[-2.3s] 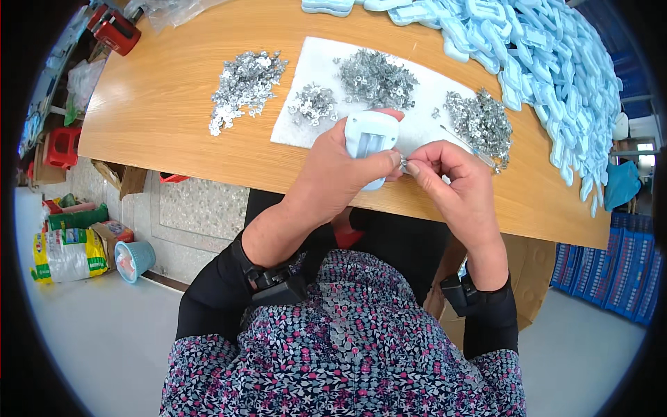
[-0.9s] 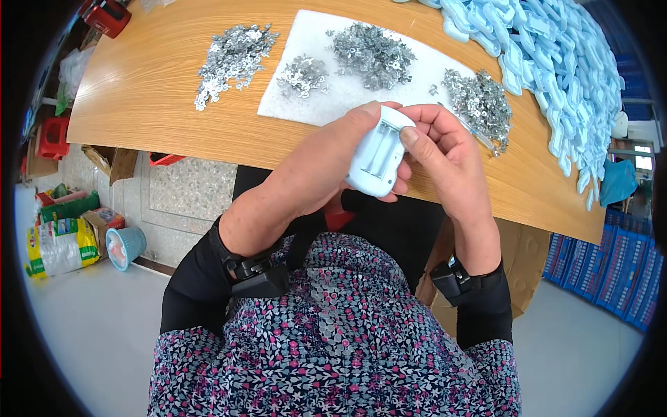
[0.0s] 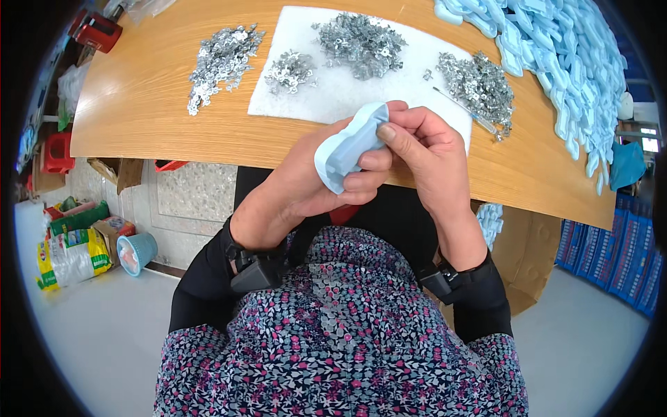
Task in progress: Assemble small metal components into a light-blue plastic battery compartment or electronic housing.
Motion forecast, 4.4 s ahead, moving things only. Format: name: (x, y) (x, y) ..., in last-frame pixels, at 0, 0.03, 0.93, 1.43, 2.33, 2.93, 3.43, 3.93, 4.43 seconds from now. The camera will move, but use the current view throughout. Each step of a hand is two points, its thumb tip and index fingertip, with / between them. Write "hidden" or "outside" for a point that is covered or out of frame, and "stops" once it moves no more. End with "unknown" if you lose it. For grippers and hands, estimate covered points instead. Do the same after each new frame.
light-blue plastic battery housing: (351, 147) (350, 147) (345, 111) (300, 138) (308, 137) (307, 140) (307, 142) (313, 137) (316, 121)
small metal battery contact: hidden hidden hidden hidden hidden hidden (402, 82) (395, 98) (394, 99)
left hand: (357, 112)/(401, 117) (359, 113)/(402, 121) (334, 81)/(361, 65) (275, 101)/(332, 90) (282, 96)/(338, 94) (284, 100)/(340, 97) (296, 106)/(341, 100) (281, 95)/(343, 92) (277, 84)/(343, 69)
right hand: (385, 130)/(381, 118) (384, 131)/(380, 120) (384, 143)/(386, 116) (433, 78)/(439, 79) (415, 72)/(416, 71) (410, 70)/(416, 71) (414, 83)/(419, 83) (408, 104)/(413, 105) (414, 102)/(413, 98)

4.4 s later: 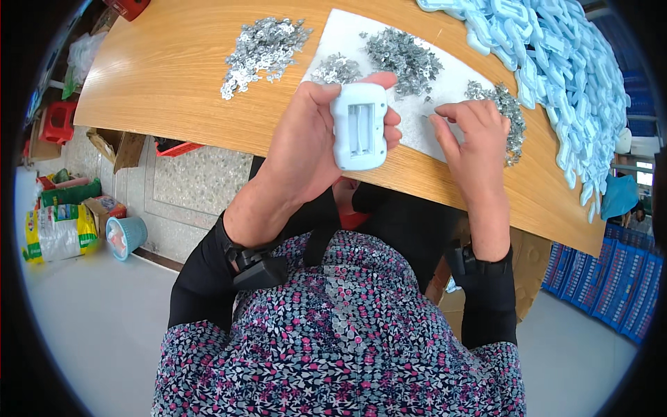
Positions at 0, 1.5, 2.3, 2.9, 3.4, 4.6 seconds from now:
light-blue plastic battery housing: (361, 127) (366, 138) (378, 156) (381, 163) (387, 175) (394, 161)
small metal battery contact: (426, 117) (411, 131) (399, 136) (392, 141) hidden hidden
left hand: (330, 85)/(390, 82) (354, 100)/(399, 108) (380, 114)/(401, 142) (376, 116)/(406, 151) (391, 123)/(419, 138) (387, 137)/(405, 111)
right hand: (444, 122)/(444, 118) (426, 133)/(425, 126) (416, 139)/(421, 133) (413, 136)/(418, 131) (404, 136)/(400, 139) (415, 138)/(406, 137)

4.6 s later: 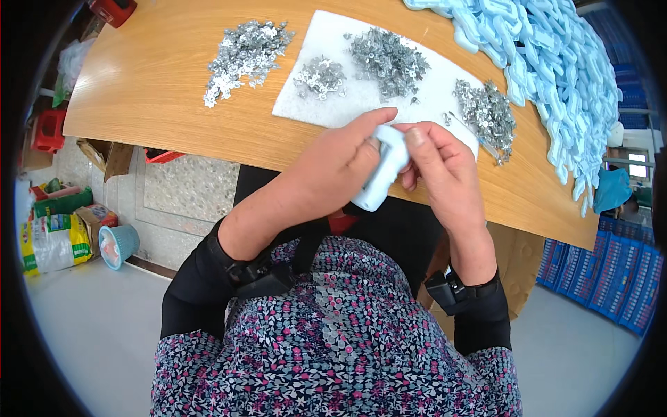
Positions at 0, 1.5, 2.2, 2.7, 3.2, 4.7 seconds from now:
light-blue plastic battery housing: (382, 167) (297, 139) (352, 141) (341, 129) (349, 132) (371, 164)
small metal battery contact: hidden (365, 94) (389, 140) (381, 137) (384, 145) hidden
left hand: (375, 142)/(394, 116) (304, 116)/(321, 98) (375, 129)/(382, 110) (372, 131)/(369, 102) (375, 147)/(375, 111) (361, 112)/(395, 126)
right hand: (403, 142)/(395, 142) (375, 100)/(376, 95) (395, 147)/(399, 139) (397, 144)/(392, 135) (392, 141)/(388, 143) (404, 133)/(392, 121)

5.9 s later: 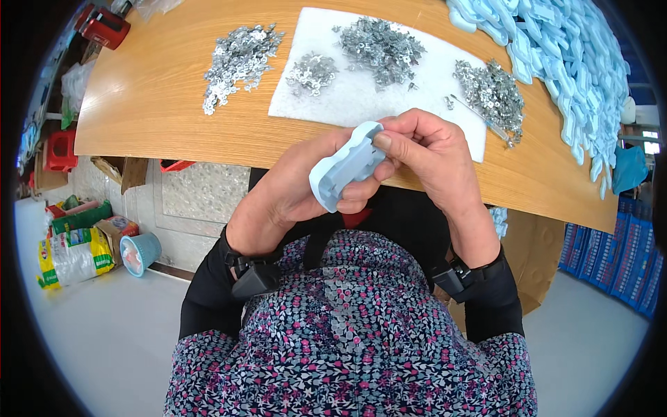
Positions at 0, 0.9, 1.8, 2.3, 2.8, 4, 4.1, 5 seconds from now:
light-blue plastic battery housing: (348, 166) (403, 162) (427, 154) (450, 168) (468, 178) hidden hidden hidden
left hand: (355, 129)/(388, 151) (410, 152)/(410, 141) (427, 143)/(429, 136) (460, 158)/(456, 148) (480, 168)/(475, 157) (427, 159)/(435, 156) (429, 161)/(437, 157) (380, 69)/(399, 49)
right hand: (381, 137)/(377, 132) (437, 146)/(429, 134) (456, 148)/(447, 130) (471, 155)/(466, 144) (490, 168)/(483, 155) (532, 95)/(532, 85) (532, 92)/(531, 83) (449, 166)/(437, 140)

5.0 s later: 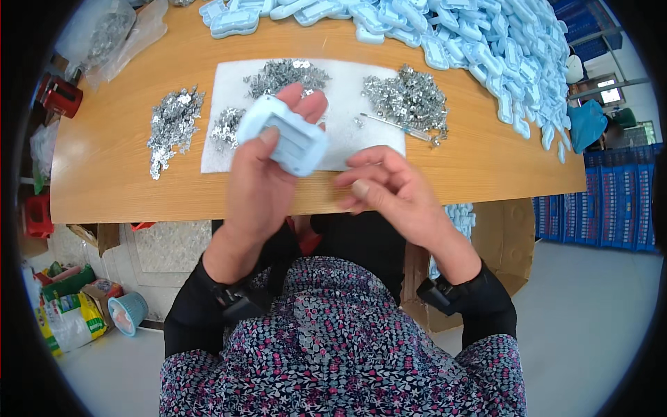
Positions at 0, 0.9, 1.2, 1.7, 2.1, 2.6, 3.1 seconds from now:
light-blue plastic battery housing: (283, 136) (289, 164) (286, 164) (289, 169) (280, 149) (304, 183) (321, 174)
small metal battery contact: (359, 123) (339, 166) (329, 159) (335, 144) (346, 168) (344, 196) (349, 160)
left hand: (266, 120)/(294, 88) (316, 163)/(321, 136) (316, 164)/(319, 133) (249, 122)/(321, 128) (233, 113)/(295, 96) (287, 126)/(314, 122) (305, 137)/(339, 150)
right hand: (361, 184)/(348, 162) (353, 159)/(343, 154) (342, 168)/(341, 153) (347, 149)/(346, 146) (349, 165)/(342, 166) (353, 194)/(339, 171) (354, 163)/(353, 160)

